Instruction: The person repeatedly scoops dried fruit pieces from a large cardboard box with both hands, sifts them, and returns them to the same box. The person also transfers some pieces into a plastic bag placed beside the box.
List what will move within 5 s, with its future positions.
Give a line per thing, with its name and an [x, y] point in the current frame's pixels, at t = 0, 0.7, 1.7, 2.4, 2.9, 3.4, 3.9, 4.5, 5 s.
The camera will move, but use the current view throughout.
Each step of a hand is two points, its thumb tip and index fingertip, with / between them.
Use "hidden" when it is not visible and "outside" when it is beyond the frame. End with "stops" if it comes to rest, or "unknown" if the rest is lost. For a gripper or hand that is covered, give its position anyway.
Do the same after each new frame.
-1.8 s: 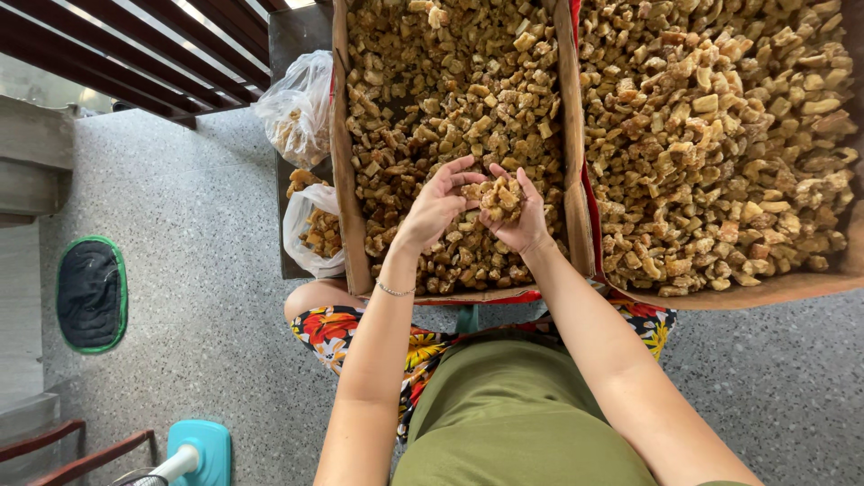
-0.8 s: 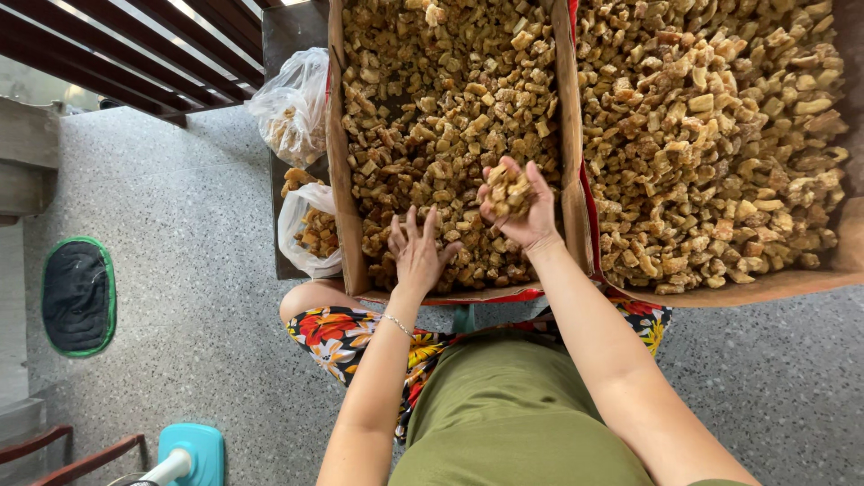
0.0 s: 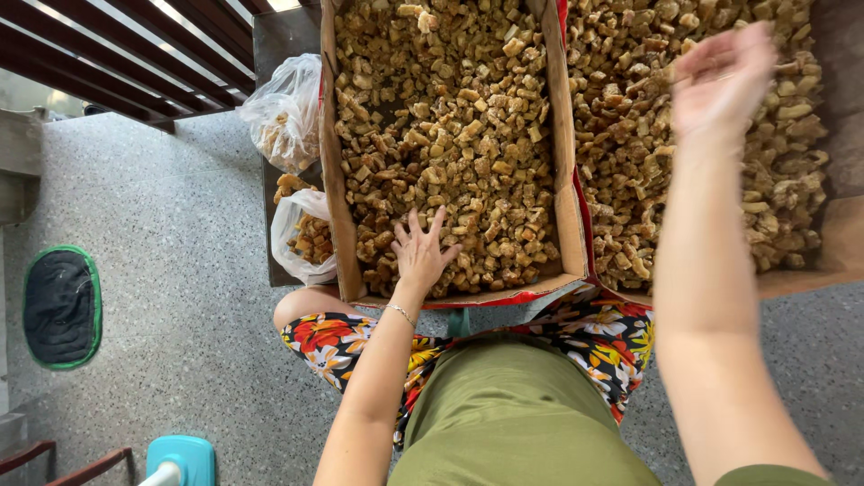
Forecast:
handful of dried fruit pieces: hidden [466, 213] [485, 204] [508, 195] [495, 201] [483, 222] [479, 222] [477, 220] [472, 214]
single dried fruit piece: hidden hidden hidden hidden [436, 210] [469, 209] [459, 203] [462, 194] [450, 211]
left hand: [456, 248]/[440, 209] [473, 224]/[469, 193] [440, 196]/[438, 167] [473, 221]/[470, 192] [438, 215]/[439, 192] [457, 201]/[470, 197] [444, 201]/[454, 196] [462, 208]/[455, 196] [445, 205]/[445, 204]
right hand: [761, 23]/[733, 38] [500, 181]/[472, 185] [503, 178]/[475, 169] [527, 168]/[507, 164] [513, 170]/[490, 172] [481, 187]/[459, 196] [478, 192]/[458, 197] [475, 195]/[466, 195] [474, 196]/[468, 190]

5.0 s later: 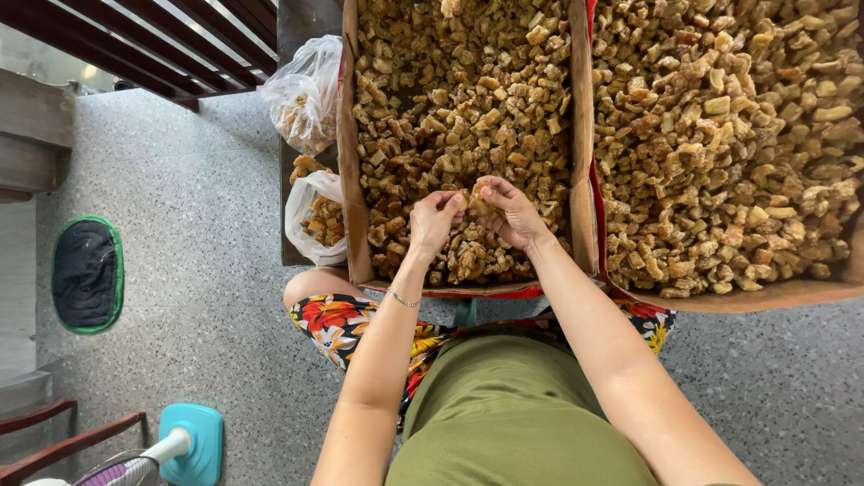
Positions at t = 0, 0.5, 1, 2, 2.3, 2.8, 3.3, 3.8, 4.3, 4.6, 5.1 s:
handful of dried fruit pieces: [485, 207] [510, 202] [519, 200] hidden hidden hidden hidden hidden hidden hidden hidden
single dried fruit piece: [462, 203] [334, 180] hidden hidden hidden hidden hidden hidden hidden hidden hidden
handful of dried fruit pieces: hidden hidden hidden hidden [465, 199] [482, 207] [513, 199] [477, 205] [478, 204] [485, 213] [473, 211]
left hand: [457, 196]/[458, 195] [330, 179]/[331, 175] [314, 188]/[312, 182] [459, 178]/[460, 158] [472, 203]/[464, 173] [464, 208]/[459, 176] [457, 253]/[457, 232] [461, 196]/[460, 193] [468, 211]/[471, 186] [469, 206]/[462, 198] [473, 206]/[460, 196]
right hand: [487, 188]/[481, 182] [526, 178]/[505, 171] [535, 175]/[516, 169] [531, 151]/[525, 146] [486, 188]/[469, 186] [493, 186]/[477, 189] [520, 172]/[512, 174] [498, 182]/[467, 184] [495, 181]/[462, 189] [499, 182]/[467, 190] [483, 195]/[470, 189]

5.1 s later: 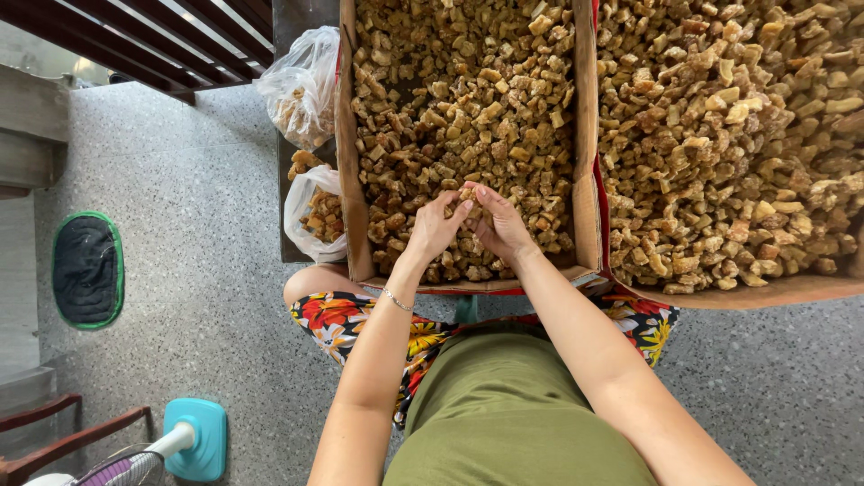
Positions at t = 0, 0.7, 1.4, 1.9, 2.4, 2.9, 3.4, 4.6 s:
handful of dried fruit pieces: [471, 207] [477, 201] [485, 207] [477, 211] [493, 204] [488, 201] [483, 205] [482, 206]
left hand: [471, 201]/[457, 191] [477, 201]/[472, 186] [437, 184]/[455, 175] [450, 177]/[466, 165] [425, 219]/[395, 190] [434, 237]/[418, 212] [454, 216]/[456, 179] [474, 201]/[473, 179]
right hand: [481, 190]/[468, 184] [496, 183]/[481, 181] [512, 174]/[476, 173] [509, 173]/[463, 177] [506, 175]/[488, 175] [512, 171]/[485, 173] [509, 171]/[472, 175] [497, 178]/[467, 177]

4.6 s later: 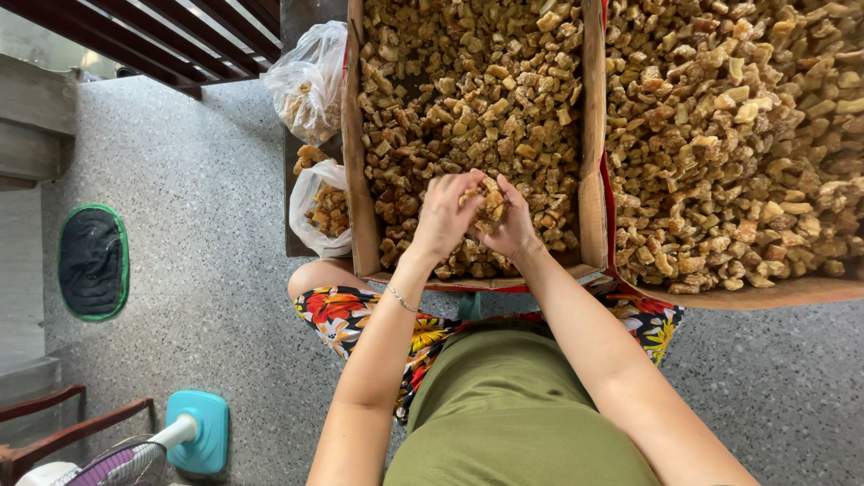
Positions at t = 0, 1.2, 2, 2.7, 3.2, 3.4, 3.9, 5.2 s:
handful of dried fruit pieces: [487, 204] [653, 108] hidden hidden hidden hidden hidden hidden
handful of dried fruit pieces: hidden hidden hidden [483, 206] [484, 205] [488, 209] [480, 213] [498, 196]
left hand: [479, 198]/[478, 176] [473, 232]/[455, 202] [450, 245]/[430, 219] [463, 182]/[465, 165] [445, 182]/[445, 169] [438, 180]/[452, 172] [460, 198]/[456, 176] [472, 248]/[465, 215]
right hand: [502, 176]/[472, 174] [701, 66]/[657, 76] [506, 165]/[498, 163] [510, 165]/[471, 174] [513, 166]/[473, 170] [494, 173]/[468, 180] [471, 197]/[461, 187] [520, 165]/[495, 162]

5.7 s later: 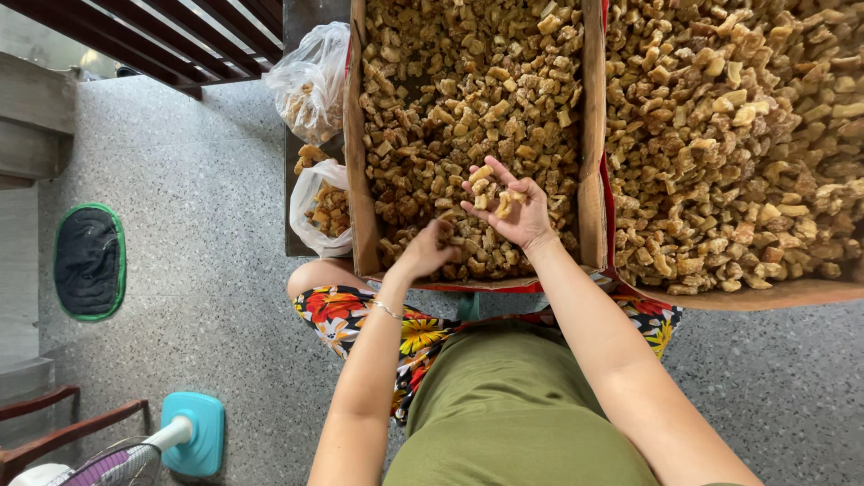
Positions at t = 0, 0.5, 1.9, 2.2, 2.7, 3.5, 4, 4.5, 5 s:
handful of dried fruit pieces: [493, 193] [491, 195] [503, 191] [502, 198] [502, 199] [609, 140] hidden hidden hidden
left hand: [451, 251]/[438, 218] [473, 209]/[476, 171] [430, 205]/[436, 186] [480, 211]/[498, 184] [488, 190]/[504, 167] [434, 216]/[429, 202] [542, 234]/[545, 206] [476, 230]/[472, 205] [451, 216]/[458, 184]
right hand: [512, 183]/[488, 155] [518, 171]/[484, 157] [539, 161]/[501, 156] [535, 163]/[487, 162] [539, 163]/[483, 164] [677, 115]/[616, 109] [747, 56]/[749, 61] [534, 152]/[530, 149] [498, 178]/[468, 183]

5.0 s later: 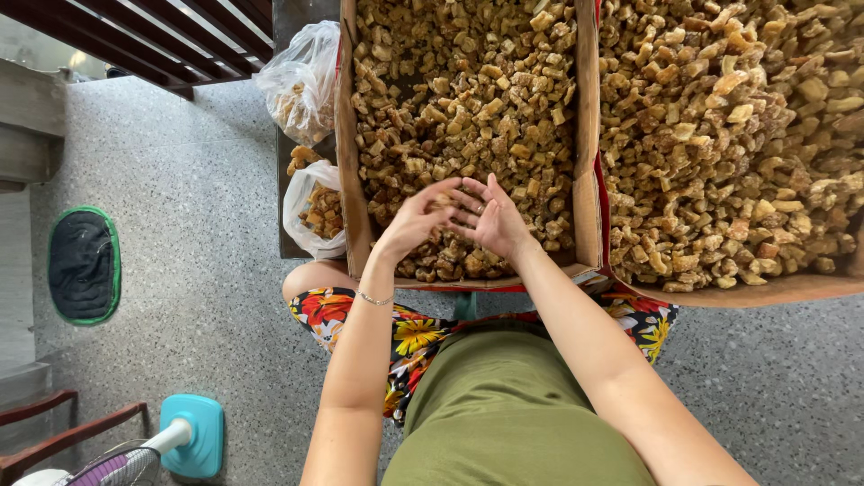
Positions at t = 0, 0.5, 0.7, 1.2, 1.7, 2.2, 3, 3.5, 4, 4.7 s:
handful of dried fruit pieces: [440, 204] [478, 205] [479, 207] [499, 197] [490, 193] [494, 203] [502, 202] [501, 198] [496, 204] [494, 201]
left hand: [448, 215]/[455, 183] [453, 194]/[460, 165] [464, 182]/[469, 162] [460, 257]/[473, 228] [438, 226]/[433, 203] [477, 207]/[495, 185] [424, 196]/[421, 177] [426, 207]/[428, 190] [482, 191]/[493, 172] [437, 202]/[429, 176]
right hand: [495, 176]/[465, 182] [513, 173]/[468, 175] [516, 167]/[463, 172] [530, 172]/[496, 174] [506, 174]/[486, 172] [523, 172]/[481, 165] [516, 167]/[496, 166] [519, 168]/[492, 160] [512, 169]/[481, 162] [518, 165]/[486, 167]

